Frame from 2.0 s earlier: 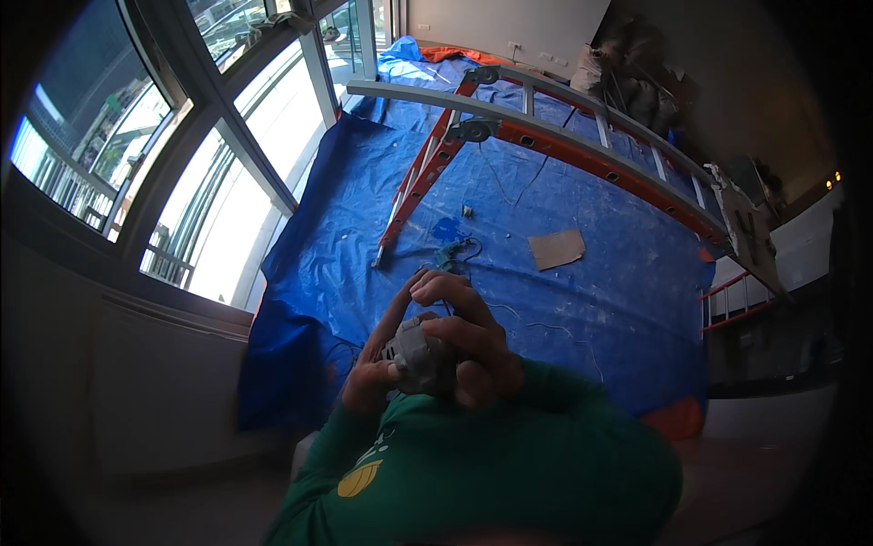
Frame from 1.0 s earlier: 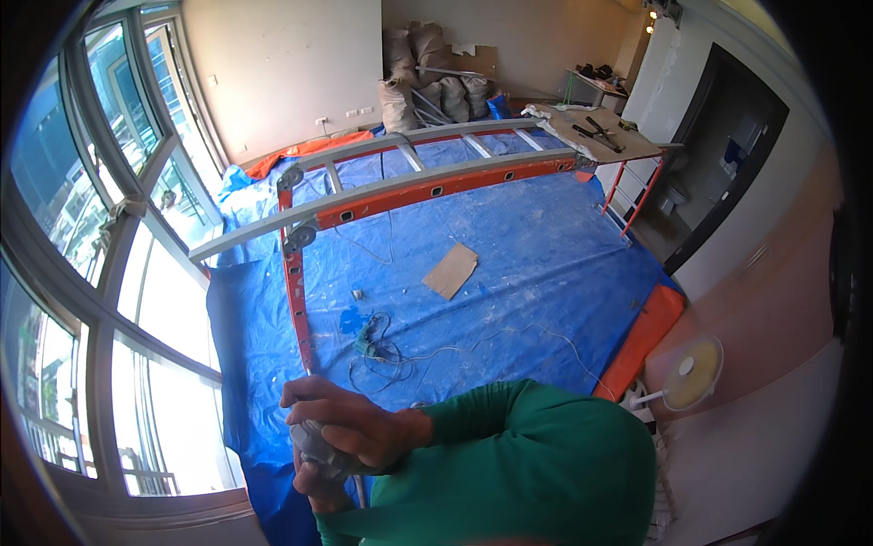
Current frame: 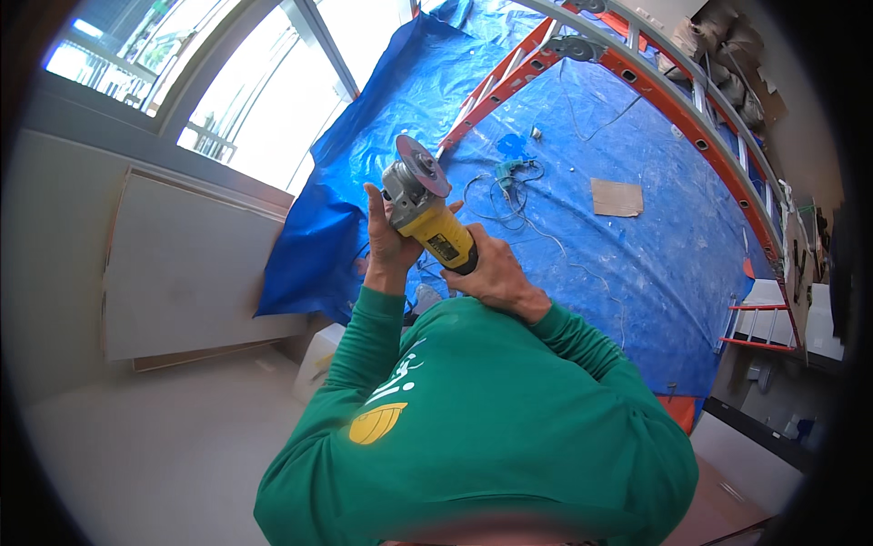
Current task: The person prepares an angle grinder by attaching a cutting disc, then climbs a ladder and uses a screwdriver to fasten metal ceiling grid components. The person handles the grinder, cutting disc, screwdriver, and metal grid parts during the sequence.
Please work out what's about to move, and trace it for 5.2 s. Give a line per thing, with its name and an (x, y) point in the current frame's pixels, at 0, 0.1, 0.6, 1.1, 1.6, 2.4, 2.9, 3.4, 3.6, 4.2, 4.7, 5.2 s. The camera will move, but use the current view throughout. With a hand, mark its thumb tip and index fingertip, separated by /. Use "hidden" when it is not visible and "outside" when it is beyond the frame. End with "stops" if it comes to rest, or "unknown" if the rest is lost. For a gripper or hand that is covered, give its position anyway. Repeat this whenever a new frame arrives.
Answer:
yellow angle grinder: (431, 218) (425, 225) (471, 230) (519, 210) (507, 198) (421, 102) (440, 64) (461, 103) (497, 40) outside outside (255, 85)
black power cord: hidden hidden hidden hidden hidden hidden hidden hidden (509, 163) (532, 214) (546, 247) (537, 267)
left hand: (357, 190)/(419, 170) (367, 195)/(405, 174) (458, 173)/(472, 161) (528, 154)/(518, 123) (489, 143)/(491, 145) (380, 73)/(414, 67) (469, 69)/(476, 65) (486, 105)/(495, 97) (496, 47)/(518, 46) outside outside (156, 33)/(207, 5)
right hand: (445, 277)/(458, 243) (451, 279)/(460, 247) (481, 291)/(500, 260) (525, 263)/(536, 241) (519, 247)/(530, 228) (444, 143)/(455, 109) (446, 108)/(457, 80) (505, 143)/(477, 164) (516, 154)/(500, 183) (591, 304)/(584, 310) (693, 336)/(680, 335) (784, 335)/(780, 329)

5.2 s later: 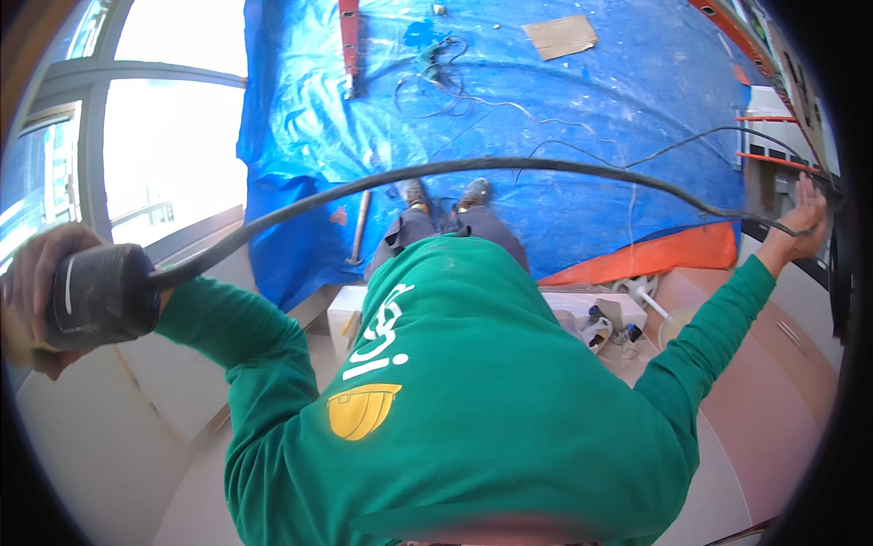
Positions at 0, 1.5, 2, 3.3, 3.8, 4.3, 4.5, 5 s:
yellow angle grinder: (82, 298) (573, 114) (655, 64) (688, 94) (709, 118) (701, 135) (694, 158) (656, 189)
black power cord: (477, 165) hidden (679, 148) hidden hidden hidden (662, 113) (612, 142)
left hand: (30, 361)/(25, 324) (579, 157)/(587, 133) (661, 107)/(650, 73) (696, 104)/(687, 103) (716, 124)/(706, 123) (715, 153)/(703, 151) (710, 171)/(698, 168) (675, 198)/(663, 195)
right hand: (814, 191)/(807, 179) (552, 199)/(607, 161) (742, 203)/(758, 196) unknown

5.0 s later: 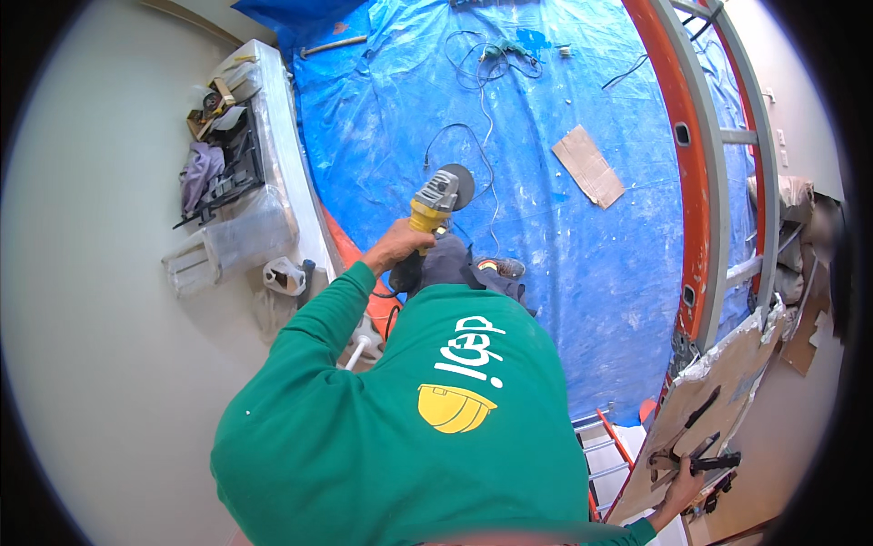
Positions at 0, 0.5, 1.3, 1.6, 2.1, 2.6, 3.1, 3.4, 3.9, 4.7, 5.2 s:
yellow angle grinder: (431, 212) (396, 139) (344, 106) (309, 77) (279, 62) (309, 74) (317, 79) (314, 74) (319, 79) (315, 82) (307, 84)
black power cord: (450, 127) (431, 141) (382, 69) (339, 62) (337, 63) (336, 64) (336, 64) (323, 60) (297, 125) (297, 130) (329, 62)
black-handled crimping pliers and metal channel piece: (693, 448) (607, 303) (550, 125) (509, 62) outside (367, 12) (345, 33) (327, 22) stops
wooden toolbox with tools: (213, 109) (213, 109) (213, 109) (213, 109) (213, 109) (213, 109) (213, 109) (213, 109) (216, 111) (248, 68) (354, 9)
left hand: (433, 240)/(432, 231) (408, 157)/(409, 157) (357, 108)/(363, 115) (317, 80)/(325, 85) (285, 56)/(292, 62) (310, 65)/(320, 71) (314, 66)/(322, 73) (312, 65)/(321, 68) (318, 71)/(329, 72) (315, 74)/(326, 76) (306, 76)/(316, 80)
right hand: (687, 454)/(690, 455) (610, 319)/(620, 321) (553, 134)/(570, 146) (512, 70)/(529, 73) outside (374, 10)/(380, 9) (348, 29)/(353, 24) (282, 40)/(284, 38) (221, 91)/(227, 91) (268, 39)/(268, 43) outside

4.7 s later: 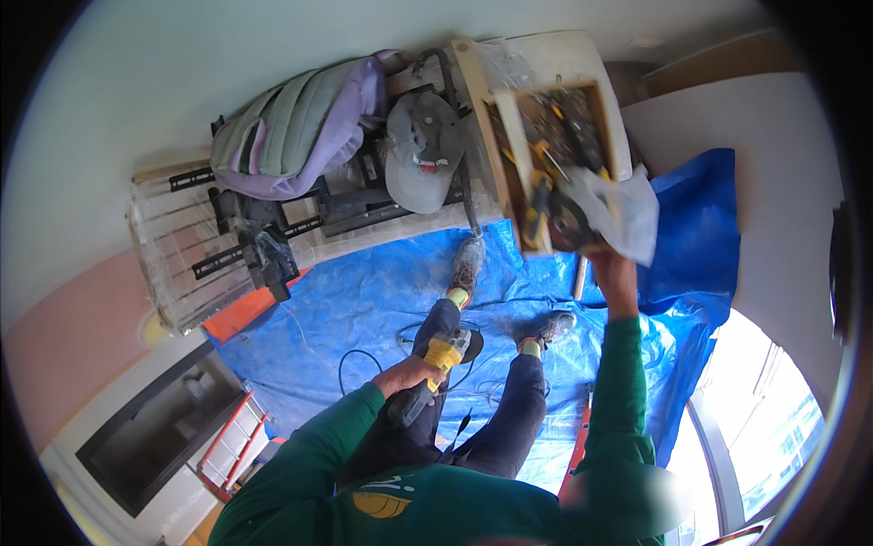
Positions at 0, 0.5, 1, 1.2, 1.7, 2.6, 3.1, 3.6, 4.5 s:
black power cord: (357, 352) (483, 360) (490, 349) (460, 348) (368, 339) (465, 374) (478, 366) (488, 356) (491, 343)
wooden toolbox with tools: (559, 167) (602, 342) (607, 253) (608, 246) (620, 251) stops
steel crowbar: (461, 157) (461, 157) (460, 158) (460, 159) (459, 160) (469, 147) (621, 273) (641, 278) (637, 293)
chisel, yellow cutter and saw blade bunch: (574, 138) (574, 138) (574, 138) (574, 138) (574, 138) (574, 138) (574, 138) (574, 138) (575, 116)
left hand: (443, 377)/(442, 380) (434, 378)/(430, 379) (443, 381)/(436, 374) (444, 384)/(438, 372) (442, 376)/(440, 379) (428, 376)/(428, 380) (425, 375)/(422, 378) (438, 377)/(435, 373) (439, 369)/(436, 375)
right hand: (599, 241)/(596, 224) (598, 383)/(603, 372) (617, 295)/(619, 286) (623, 291)/(626, 287) (466, 238)/(473, 214) (479, 232)/(488, 236) (606, 307)/(603, 322) (641, 279)/(641, 283) (563, 138)/(589, 127)

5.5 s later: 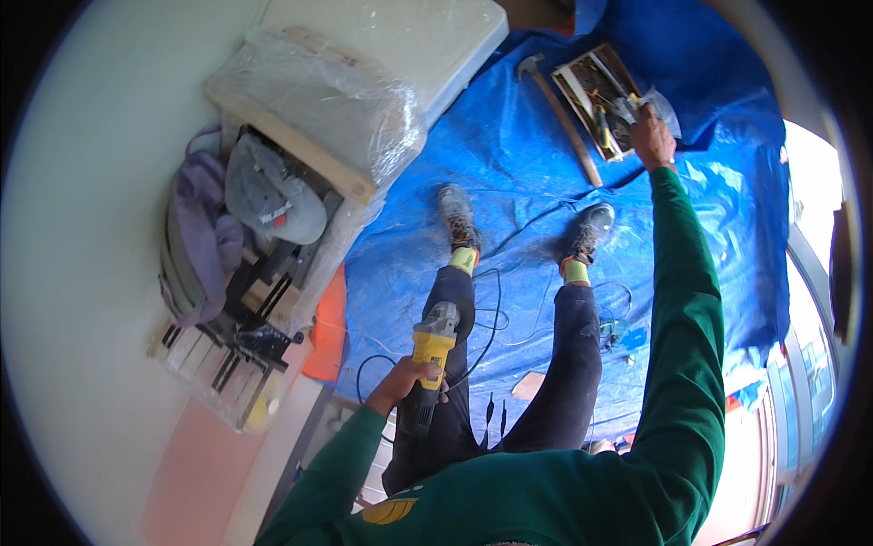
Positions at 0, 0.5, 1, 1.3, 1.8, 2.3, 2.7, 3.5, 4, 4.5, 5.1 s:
yellow angle grinder: (431, 355) (452, 352) (576, 456) (574, 520) outside (492, 541) outside outside outside (389, 536) (388, 544)
black power cord: (494, 328) (382, 374) (599, 449) (585, 516) (490, 508) (467, 517) (446, 465) (448, 461) (422, 543) (366, 519) (409, 520)
left hand: (435, 371)/(442, 373) (465, 369)/(466, 369) (579, 500)/(592, 458) outside/(588, 515) outside outside/(477, 535) outside/(438, 545) outside outside (376, 539)/(394, 534) outside/(380, 540)
right hand: (632, 122)/(642, 109) (585, 317)/(590, 315) (602, 442)/(567, 424) (617, 493)/(603, 481) (532, 519)/(538, 507) (464, 521)/(457, 509) (474, 473)/(479, 474) (360, 490)/(369, 488) outside/(386, 540) (392, 524)/(397, 520) (388, 539)/(394, 534)

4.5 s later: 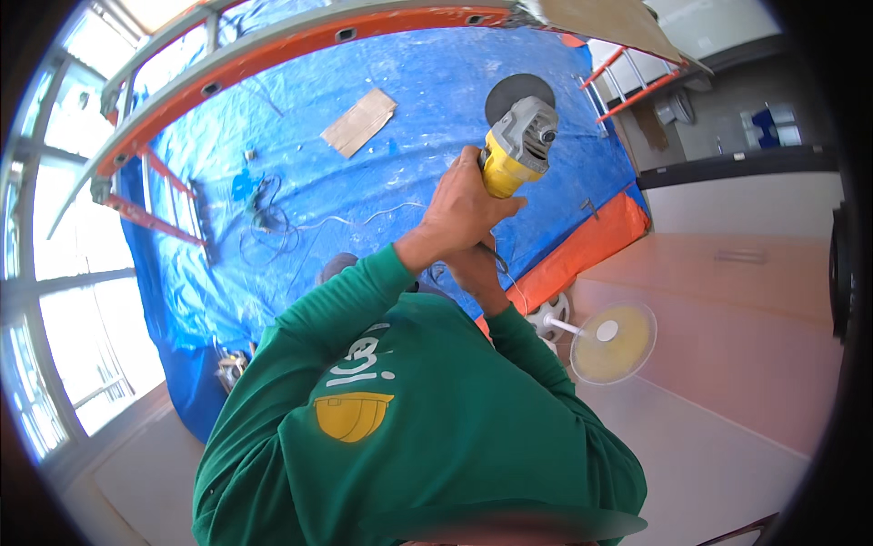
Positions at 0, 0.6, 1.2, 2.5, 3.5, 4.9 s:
yellow angle grinder: (507, 161) (558, 101) outside outside stops
black power cord: (498, 259) (474, 140) (452, 61) (542, 59) (503, 204) (411, 74)
left hand: (519, 198)/(485, 166) (559, 101)/(568, 128) outside (598, 150)/(571, 133) (385, 227)/(387, 223) (261, 16)/(268, 12)
right hand: (431, 246)/(441, 220) (492, 180)/(493, 158) (531, 183)/(522, 197) (577, 150)/(560, 149) (655, 191)/(650, 188) (425, 134)/(427, 138)

